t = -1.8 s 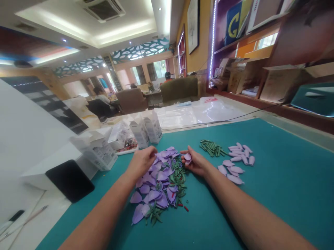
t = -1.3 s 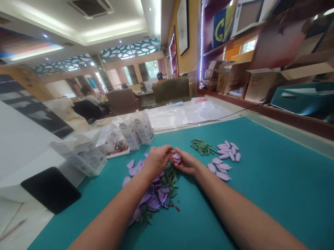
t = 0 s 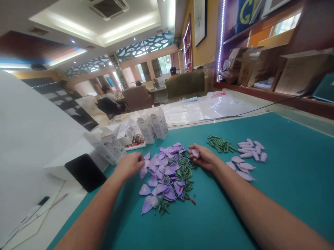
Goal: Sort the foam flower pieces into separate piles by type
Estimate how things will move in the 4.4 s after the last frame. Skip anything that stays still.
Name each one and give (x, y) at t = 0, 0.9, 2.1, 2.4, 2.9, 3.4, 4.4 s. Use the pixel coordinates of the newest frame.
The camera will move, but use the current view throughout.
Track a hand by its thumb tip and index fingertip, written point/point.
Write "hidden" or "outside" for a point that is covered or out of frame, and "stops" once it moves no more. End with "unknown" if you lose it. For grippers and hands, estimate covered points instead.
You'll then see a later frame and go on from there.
stack of pale lilac foam petals: (195, 153) (196, 154) (230, 161) (229, 156) (227, 164) stops
left hand: (143, 163)/(142, 166) (171, 147)/(168, 152) (147, 164)/(149, 170) (148, 165)/(148, 169) (149, 167)/(149, 171) (148, 169)/(147, 174) (149, 172)/(153, 173)
right hand: (192, 146)/(190, 147) (190, 149)/(190, 145) (231, 157)/(227, 155) (226, 157)/(226, 155) (231, 151)/(229, 152) (229, 154)/(228, 155) (173, 164)/(173, 165)

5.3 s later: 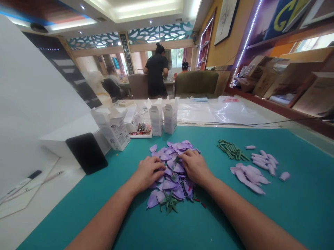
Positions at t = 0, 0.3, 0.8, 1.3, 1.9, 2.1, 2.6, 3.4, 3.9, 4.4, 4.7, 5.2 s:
pale lilac foam petal: hidden hidden hidden hidden hidden hidden hidden hidden hidden (167, 143) (192, 155) (201, 153)
left hand: (164, 172)/(167, 171) (157, 171)/(162, 164) (155, 172)/(161, 164) (167, 154)/(170, 155) (165, 153)/(167, 155) (169, 148)/(170, 150) (172, 148)/(176, 149) (170, 161)/(173, 158) (164, 148)/(163, 145) (170, 145)/(168, 143) (188, 148)/(189, 148) (154, 150)/(156, 151)
right hand: (183, 160)/(177, 158) (180, 164)/(172, 162) (175, 172)/(168, 173) (179, 168)/(172, 169) (183, 160)/(175, 159) (185, 150)/(180, 148) (195, 144)/(193, 143) (200, 144)/(198, 143) (199, 143)/(198, 143) (197, 145)/(198, 143) (192, 141)/(187, 145) (196, 143)/(198, 144)

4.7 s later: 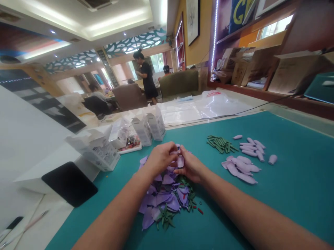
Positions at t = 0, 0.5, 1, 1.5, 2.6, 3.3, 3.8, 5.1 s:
pale lilac foam petal: (181, 161) (190, 157) (190, 158) (190, 158) (190, 158) (190, 158) (189, 158) (184, 157)
left hand: (175, 155)/(176, 155) (142, 165)/(145, 165) (148, 162)/(156, 160) (168, 177)/(173, 169) (140, 180)/(146, 175) (175, 181)/(172, 180) (176, 180)/(172, 181) (166, 194)/(167, 194)
right hand: (178, 146)/(173, 152) (183, 147)/(186, 147) (183, 148)/(186, 149) (183, 147)/(186, 148) (184, 148)/(186, 148) (183, 148)/(185, 148) (183, 147)/(183, 148) (180, 153)/(182, 148)

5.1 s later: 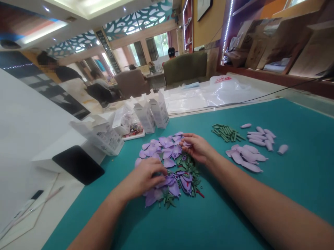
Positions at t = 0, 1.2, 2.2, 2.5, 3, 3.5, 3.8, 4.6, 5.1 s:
pale lilac foam petal: (187, 144) (186, 147) (185, 148) (185, 148) (186, 148) (182, 152) (179, 157) (255, 138) hidden
pale lilac foam petal: hidden hidden hidden hidden hidden (170, 169) (175, 157) (255, 138) hidden
left hand: (167, 177)/(169, 177) (173, 194)/(172, 186) (176, 180)/(174, 182) (173, 177)/(174, 179) (170, 180)/(169, 181) (172, 170)/(170, 177) (171, 156)/(172, 161) (207, 193)/(212, 182) (192, 183)/(196, 183)
right hand: (182, 140)/(185, 135) (181, 143)/(182, 137) (181, 143)/(182, 137) (181, 143)/(182, 138) (181, 143)/(181, 138) (177, 148)/(176, 142) (167, 143)/(166, 154) (254, 133)/(247, 125) (247, 145)/(234, 140)

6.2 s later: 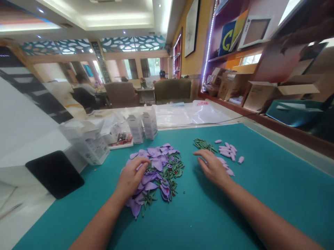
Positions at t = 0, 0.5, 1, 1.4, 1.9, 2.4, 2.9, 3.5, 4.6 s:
left hand: (147, 163)/(150, 164) (169, 199)/(171, 199) (161, 191)/(163, 190) (154, 178)/(156, 182) (144, 168)/(146, 171) (158, 158)/(159, 158) (159, 155)/(160, 157) (159, 154)/(159, 158) (151, 178)/(153, 181)
right hand: (199, 159)/(192, 155) (176, 150)/(171, 149) (171, 151)/(167, 150) (166, 150)/(164, 148) (170, 146)/(171, 145) (168, 147)/(172, 146) (169, 147)/(169, 144) (157, 150)/(159, 156) (166, 146)/(166, 148)

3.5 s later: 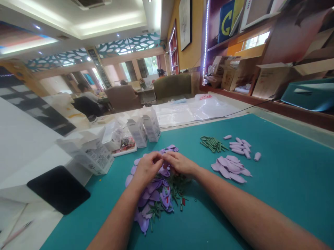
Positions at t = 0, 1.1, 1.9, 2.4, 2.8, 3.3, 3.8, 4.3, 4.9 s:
small purple flower center: hidden hidden hidden hidden hidden hidden hidden (166, 180) (160, 162)
left hand: (163, 159)/(163, 164) (158, 187)/(160, 191) (155, 188)/(158, 188) (157, 184)/(159, 187) (161, 165)/(157, 171) (165, 178)/(165, 182) (164, 194)/(167, 198) (162, 185)/(161, 188) (160, 163)/(156, 167)
right hand: (161, 156)/(164, 163) (170, 151)/(171, 152) (168, 151)/(169, 154) (168, 151)/(168, 154) (164, 154)/(163, 160) (163, 154)/(163, 160) (165, 153)/(164, 158) (166, 152)/(164, 157) (160, 154)/(163, 161)

